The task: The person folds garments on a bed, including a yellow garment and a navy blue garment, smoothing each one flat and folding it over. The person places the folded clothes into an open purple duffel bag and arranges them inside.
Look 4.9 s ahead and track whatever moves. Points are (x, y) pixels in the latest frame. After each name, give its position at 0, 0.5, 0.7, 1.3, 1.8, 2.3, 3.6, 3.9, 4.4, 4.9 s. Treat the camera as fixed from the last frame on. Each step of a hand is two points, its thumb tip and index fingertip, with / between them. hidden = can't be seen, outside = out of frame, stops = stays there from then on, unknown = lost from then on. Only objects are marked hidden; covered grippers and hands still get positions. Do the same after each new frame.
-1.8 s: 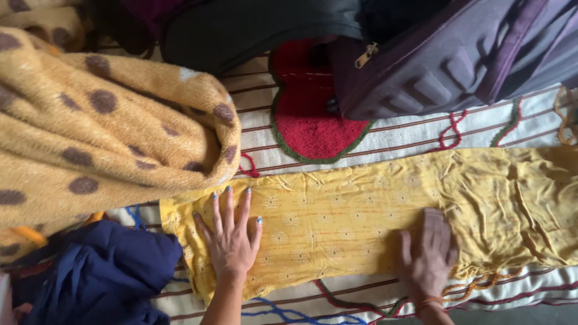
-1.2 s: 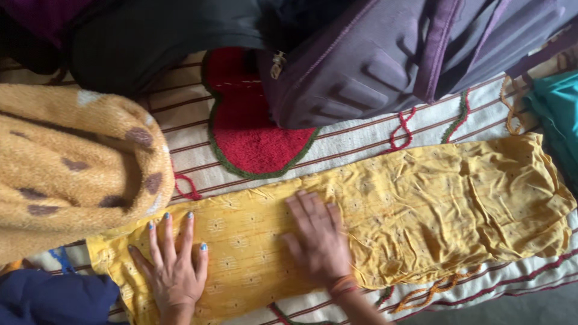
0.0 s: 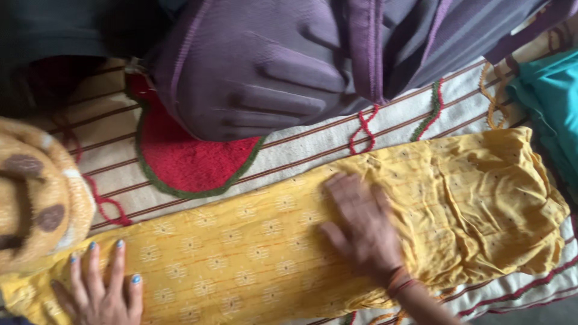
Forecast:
yellow patterned garment: (303, 239) (308, 240) (307, 232) (298, 240) (286, 239) (276, 247) (351, 227) (357, 225) (359, 233) (356, 232)
left hand: (135, 279)/(120, 250) (150, 281)/(142, 258) (144, 278)/(131, 251) (112, 290)/(83, 264) (105, 297)/outside (85, 307)/(70, 294) (215, 271)/(192, 239) (217, 264)/(199, 231) (222, 241)/(208, 207) (225, 241)/(211, 205)
right hand: (324, 223)/(334, 180) (478, 148)/(519, 120) (414, 217)/(427, 180) (400, 231)/(423, 196) (141, 312)/(129, 282) (134, 298)/(139, 270) (260, 258)/(271, 225) (262, 258)/(278, 224) (245, 260)/(272, 219) (251, 257)/(274, 216)

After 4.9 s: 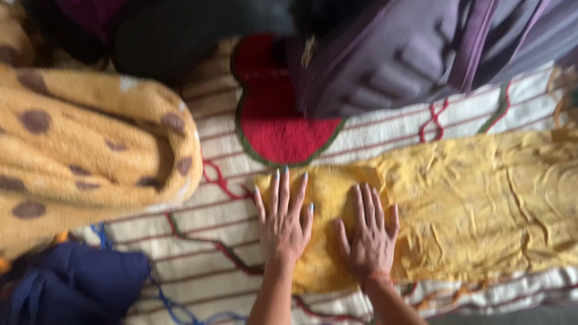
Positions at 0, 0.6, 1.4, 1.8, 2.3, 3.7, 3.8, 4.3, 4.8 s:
yellow patterned garment: (420, 212) (415, 205) (415, 202) (413, 204) (411, 207) (375, 217) (365, 226) (411, 216) (406, 208)
left hand: (310, 208)/(302, 175) (310, 205)/(302, 172) (308, 201)/(302, 170) (306, 204)/(300, 172) (289, 226)/(267, 200) (179, 205)/(182, 193) (176, 204)/(181, 192) (346, 171)/(339, 175) (370, 178)/(366, 173)
right hand: (337, 220)/(360, 185) (338, 217)/(359, 183) (300, 213)/(319, 180) (339, 204)/(355, 168) (342, 200)/(357, 165) (222, 322)/(220, 295) outside/(216, 304) (378, 264)/(366, 260) (412, 254)/(416, 225)

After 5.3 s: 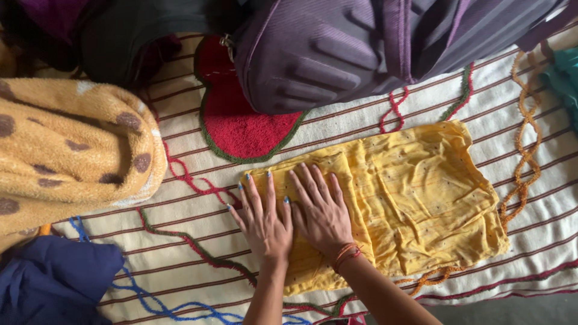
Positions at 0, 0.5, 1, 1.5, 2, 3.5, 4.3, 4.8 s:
yellow patterned garment: (375, 208) (371, 208) (376, 194) (373, 200) (421, 207) (413, 195) (413, 194) (409, 186)
left hand: (285, 200)/(268, 174) (281, 200)/(263, 174) (266, 201)/(243, 181) (267, 192)/(265, 192) (385, 159)/(365, 133) (424, 164)/(433, 132) (425, 162)/(435, 129) (424, 154)/(433, 122)
right hand: (294, 204)/(295, 170) (305, 207)/(313, 167) (309, 203)/(318, 173) (277, 255)/(280, 240) (407, 257)/(394, 230) (436, 201)/(458, 171) (438, 201)/(458, 169) (438, 195)/(458, 164)

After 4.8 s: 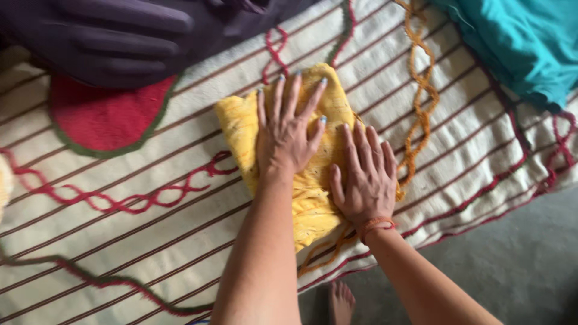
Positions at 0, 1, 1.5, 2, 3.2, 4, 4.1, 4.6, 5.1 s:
yellow patterned garment: (305, 158) (304, 156) (302, 155) (306, 163) (292, 120) (298, 138) (299, 137) (303, 134) (328, 158)
left hand: (320, 116)/(320, 76) (320, 112)/(317, 72) (225, 150)/(215, 159) (259, 143)/(227, 129) (267, 142)/(240, 114) (256, 135)/(223, 145) (267, 141)/(253, 145) (279, 155)/(243, 131) (234, 170)/(225, 48)
right hand: (334, 163)/(347, 123) (333, 158)/(343, 117) (341, 165)/(353, 123) (340, 145)/(367, 110) (275, 132)/(275, 87) (339, 116)/(371, 79) (333, 120)/(360, 102) (323, 117)/(332, 109) (371, 121)/(365, 71)

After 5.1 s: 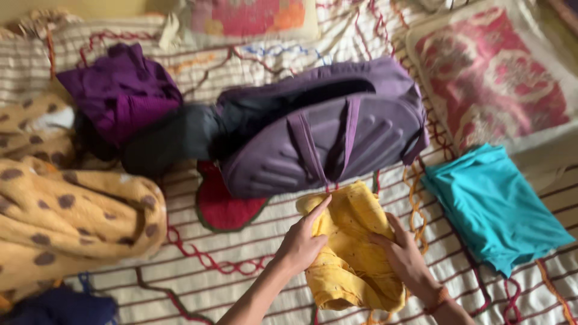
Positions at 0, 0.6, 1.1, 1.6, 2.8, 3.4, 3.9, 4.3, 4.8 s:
yellow patterned garment: (352, 246) (308, 167) (291, 93) (295, 148) (281, 151) (288, 179) (285, 169) (279, 162) (277, 154)
purple duffel bag: (321, 131) (321, 131) (321, 131) (342, 127) (320, 137) (317, 145) (315, 135) (310, 120) (308, 109)
left hand: (321, 240)/(325, 199) (266, 153)/(264, 117) (255, 98)/(248, 66) (262, 143)/(260, 130) (262, 155)/(250, 130) (254, 154)/(249, 152) (248, 144)/(243, 145) (245, 129)/(236, 130) (245, 124)/(233, 129)
right hand: (371, 236)/(372, 216) (340, 152)/(339, 134) (328, 79)/(323, 68) (321, 138)/(324, 140) (296, 134)/(302, 142) (307, 159)/(314, 152) (296, 135)/(303, 132) (288, 130)/(293, 133) (294, 149)/(306, 152)

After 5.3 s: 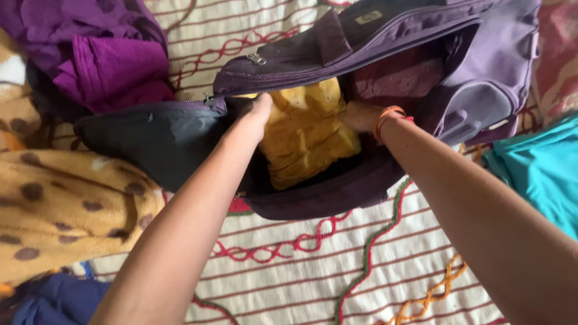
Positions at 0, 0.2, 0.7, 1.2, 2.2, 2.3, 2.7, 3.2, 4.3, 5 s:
yellow patterned garment: (305, 129) (301, 127) (299, 130) (310, 145) (316, 143) (315, 142) (314, 141) (301, 138) (291, 114) (302, 137)
purple duffel bag: (370, 108) (370, 108) (370, 108) (370, 108) (385, 123) (383, 123) (380, 122) (377, 124) (384, 99) (384, 99)
left hand: (271, 100)/(253, 96) (285, 137)/(267, 131) (287, 160)/(280, 155) (313, 90)/(309, 75) (288, 114)/(296, 96) (289, 113)/(299, 94) (289, 109)/(308, 84) (285, 115)/(299, 88) (298, 152)/(290, 132) (247, 322)/(236, 299)
right hand: (333, 115)/(347, 122) (336, 109)/(346, 119) (342, 153)/(355, 148) (328, 147)/(332, 112) (332, 151)/(321, 129) (335, 163)/(320, 128) (333, 178)/(335, 172) (313, 163)/(318, 150) (356, 164)/(360, 153) (293, 194)/(292, 160)

